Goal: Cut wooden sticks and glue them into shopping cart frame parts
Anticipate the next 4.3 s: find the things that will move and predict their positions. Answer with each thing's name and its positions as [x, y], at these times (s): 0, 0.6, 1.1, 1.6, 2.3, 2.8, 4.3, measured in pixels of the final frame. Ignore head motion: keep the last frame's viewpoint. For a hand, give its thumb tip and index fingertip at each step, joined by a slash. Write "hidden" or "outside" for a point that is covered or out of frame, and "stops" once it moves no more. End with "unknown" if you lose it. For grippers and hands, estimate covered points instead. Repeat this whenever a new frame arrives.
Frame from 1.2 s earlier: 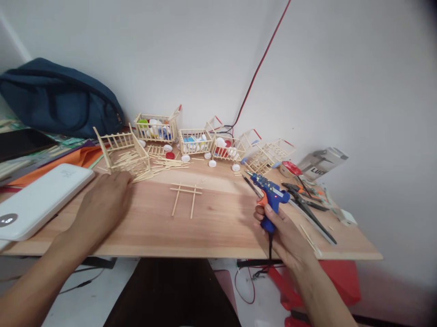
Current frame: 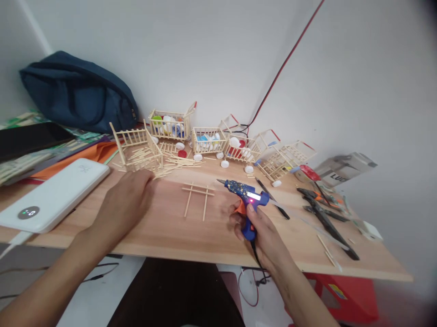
blue hot glue gun: [249, 197] [243, 208] [238, 207] stops
short wooden stick: hidden [200, 220] [206, 234] stops
left hand: [152, 183]/[151, 184] [186, 218]/[192, 217] [187, 231]/[205, 222] stops
right hand: [248, 204]/[237, 207] [240, 215]/[233, 227] [236, 215]/[232, 232] [235, 214]/[232, 230] [235, 214]/[232, 230] [234, 213]/[234, 232] [235, 212]/[238, 234]

